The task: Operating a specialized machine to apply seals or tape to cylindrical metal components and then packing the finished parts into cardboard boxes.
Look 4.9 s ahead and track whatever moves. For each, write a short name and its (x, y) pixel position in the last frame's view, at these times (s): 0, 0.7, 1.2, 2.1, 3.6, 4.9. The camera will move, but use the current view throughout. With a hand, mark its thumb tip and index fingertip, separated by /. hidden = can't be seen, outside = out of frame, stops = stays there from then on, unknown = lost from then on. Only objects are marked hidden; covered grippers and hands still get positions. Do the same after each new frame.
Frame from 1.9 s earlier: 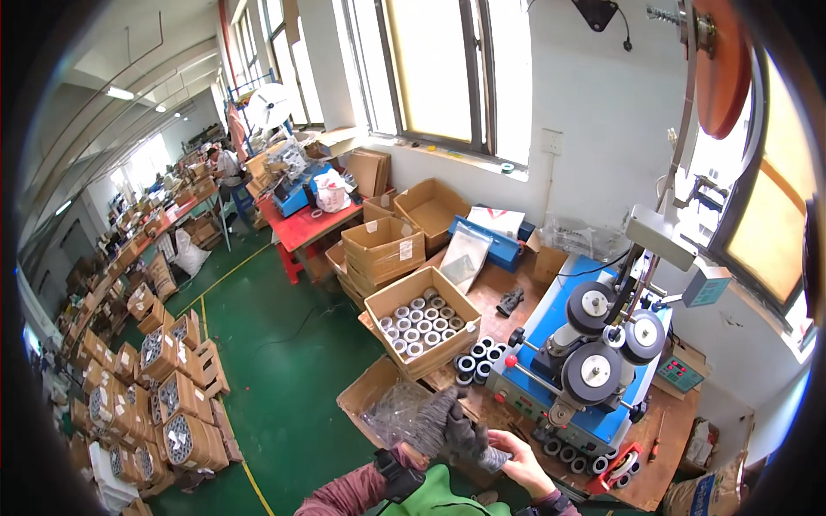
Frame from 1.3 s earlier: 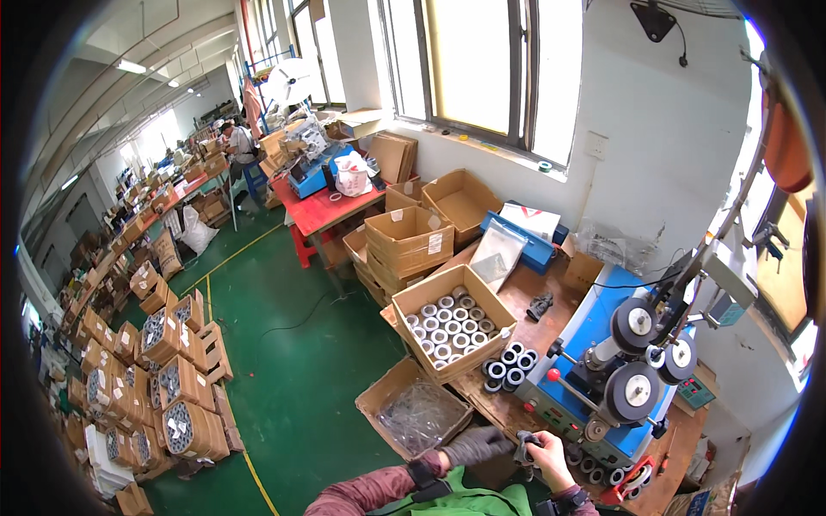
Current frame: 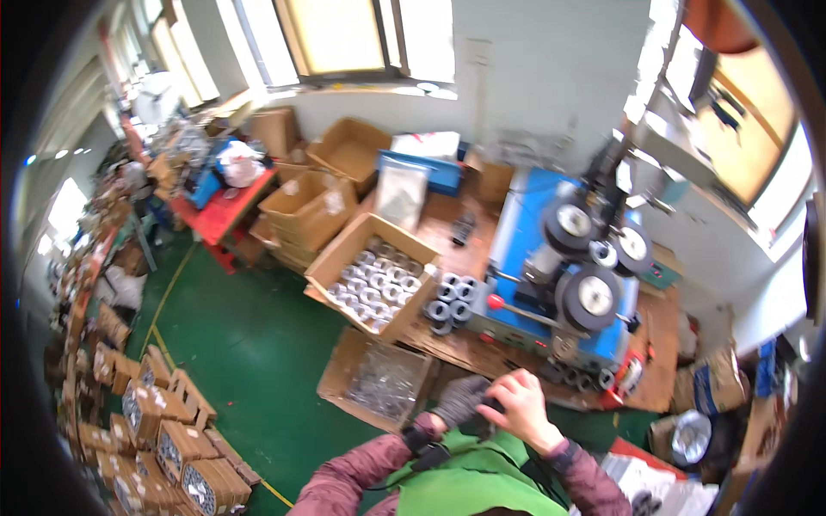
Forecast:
left hand: (489, 393)/(487, 392) (512, 394)/(515, 386) (527, 415)/(531, 406) (501, 434)/(504, 425) (504, 434)/(520, 414) (518, 397)/(524, 387)
right hand: (481, 412)/(494, 397) (513, 394)/(497, 375) (505, 374)/(493, 355) (471, 371)/(460, 368) (556, 353)/(482, 324) (496, 385)/(498, 386)

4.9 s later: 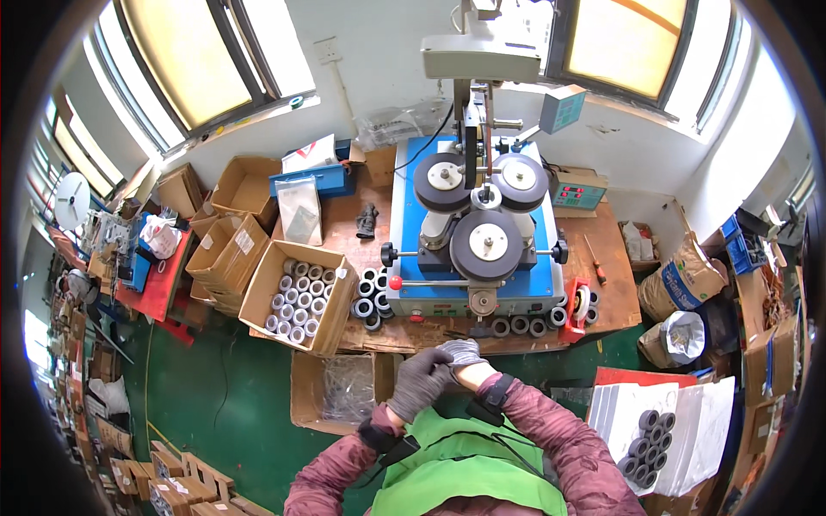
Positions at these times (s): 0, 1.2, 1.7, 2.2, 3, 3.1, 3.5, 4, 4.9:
swing roller with red-knob lever: (487, 245) (487, 245) (487, 245) (487, 245) (487, 245) (487, 245) (490, 249) (492, 248) (429, 285)
left hand: (445, 368)/(447, 357) (418, 335)/(424, 337) (414, 321)/(429, 326) (410, 324)/(424, 326) (403, 322)/(417, 320) (392, 317)/(406, 314) (424, 297)/(419, 279) (425, 307)/(416, 301) (493, 223)/(487, 216)
right hand: (434, 362)/(439, 362) (595, 304)/(577, 289) (610, 358)/(603, 353) (601, 351)/(596, 346) (598, 348)/(593, 342) (597, 330)/(590, 325) (523, 224)/(510, 230) (500, 211)/(494, 220) (493, 194)/(492, 196)

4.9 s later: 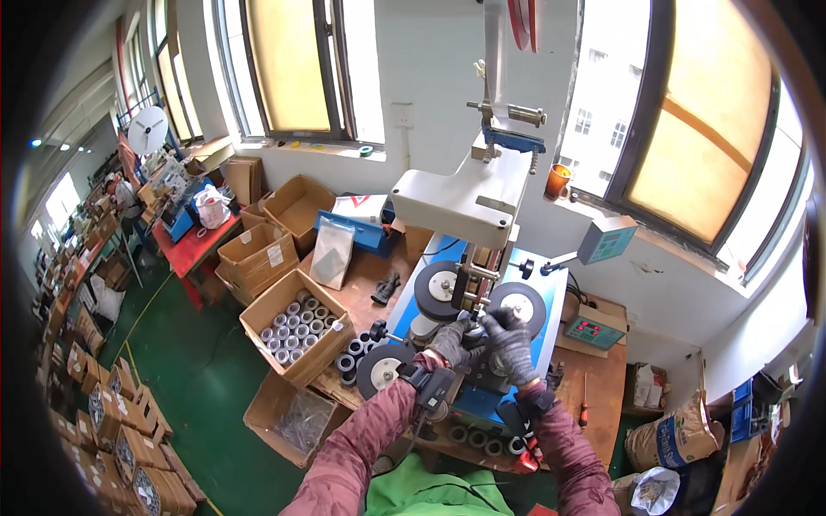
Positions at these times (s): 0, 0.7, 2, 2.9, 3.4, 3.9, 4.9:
tape-wrapped metal ring: (474, 332) (480, 350) hidden hidden hidden hidden (366, 391)
dark metal ring: hidden hidden hidden (504, 416) (458, 331) (477, 325) (484, 326)
left hand: (482, 341)/(481, 333) (483, 353)/(481, 345) (366, 397)/(363, 394) (316, 425)/(315, 425) (263, 431)/(269, 431) (390, 337)/(396, 333) (371, 335)/(385, 335)
right hand: (486, 318)/(486, 318) (481, 346)/(480, 335) outside (491, 429)/(517, 405) (460, 351)/(470, 319) (479, 345)/(493, 308) (501, 342)/(499, 320)

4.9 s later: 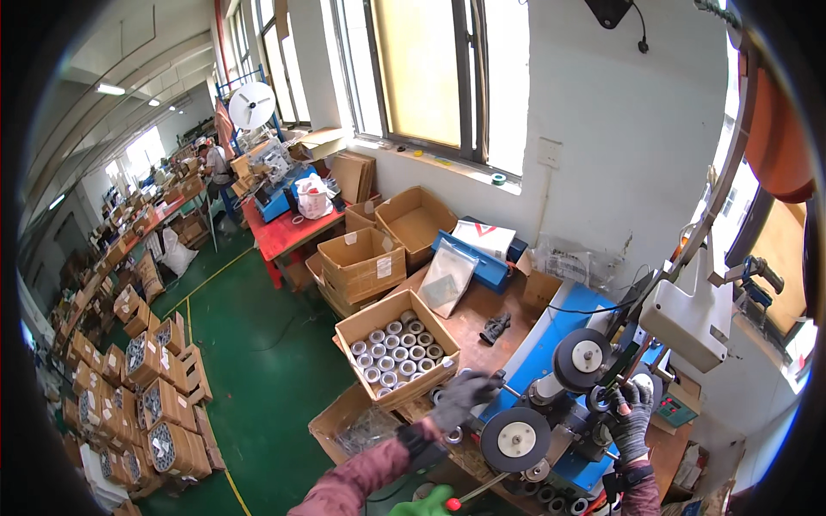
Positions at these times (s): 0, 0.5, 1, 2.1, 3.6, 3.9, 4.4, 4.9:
swing roller with red-knob lever: (516, 440) (546, 431) (561, 432) (564, 421) (569, 433) stops
black scissors: hidden hidden hidden hidden (499, 430) (568, 381) (568, 378) (570, 369)
left hand: (488, 389)/(499, 388) (475, 454)/(471, 461) (492, 411)/(490, 411) (492, 404)/(495, 390) (545, 471)/(552, 462) (575, 423)/(580, 414) (577, 413)/(581, 404) (582, 400)/(584, 392)
right hand: (608, 413)/(613, 393) (614, 414)/(617, 391) (607, 411)/(614, 387) (719, 324)/(717, 305) (533, 493)/(535, 487) (540, 499)/(541, 494) (553, 495)/(553, 492) (607, 385)/(605, 380)

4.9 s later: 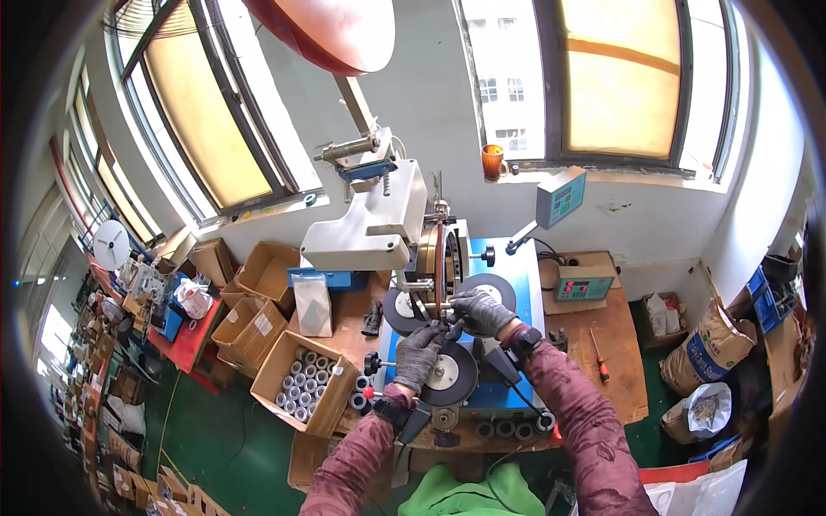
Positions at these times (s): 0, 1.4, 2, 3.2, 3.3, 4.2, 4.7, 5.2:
black scissors: (425, 317) (431, 434) stops
left hand: (440, 338)/(440, 331) (461, 473)/(462, 469) (385, 492)/(386, 492) (375, 473)/(380, 475) (375, 476)/(380, 479) (398, 485)/(401, 490) (409, 485)/(405, 485) (416, 488)/(414, 490)
right hand: (454, 313)/(450, 310) (478, 299)/(477, 296) (481, 301)/(485, 293) (471, 317)/(474, 313) (463, 319)/(464, 314) (456, 317)/(454, 308) stops

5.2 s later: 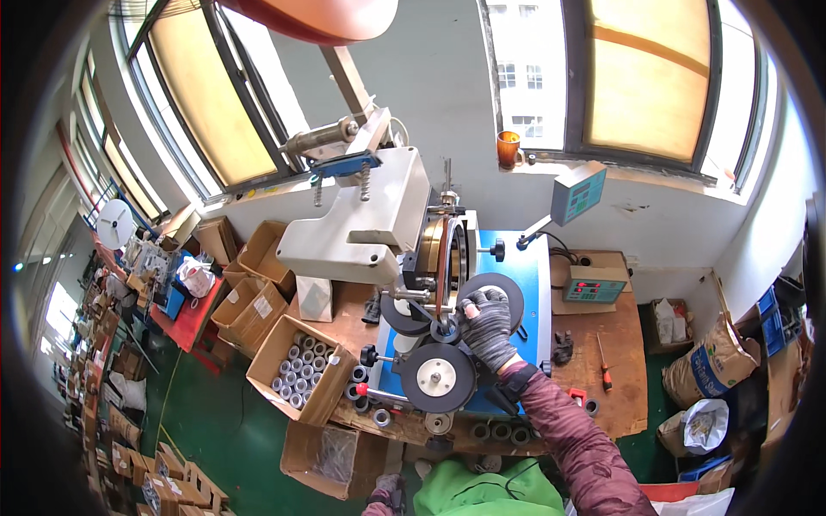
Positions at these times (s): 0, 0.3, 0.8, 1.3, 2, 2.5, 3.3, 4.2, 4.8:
tape-wrapped metal ring: (382, 417) (382, 417) (382, 414) (380, 437) (326, 504) (298, 514) (245, 458) (283, 463) (270, 468)
black scissors: (427, 431) (427, 431) (427, 431) (427, 431) (427, 431) (427, 431) (427, 431) (339, 457) (279, 468)
left hand: (409, 479)/(407, 481) (398, 467)/(398, 467) (396, 428)/(396, 416) (387, 432)/(395, 428) (346, 503)/(344, 480) (315, 511)/(315, 487) (243, 455)/(247, 457) (285, 463)/(292, 462) (275, 469)/(281, 467)
right hand: (463, 316)/(464, 308) (468, 312)/(469, 307) (582, 386)/(579, 389) (444, 481)/(450, 477) outside (322, 494)/(320, 496) (393, 449)/(401, 446) (337, 463)/(342, 465) (294, 468)/(295, 475)

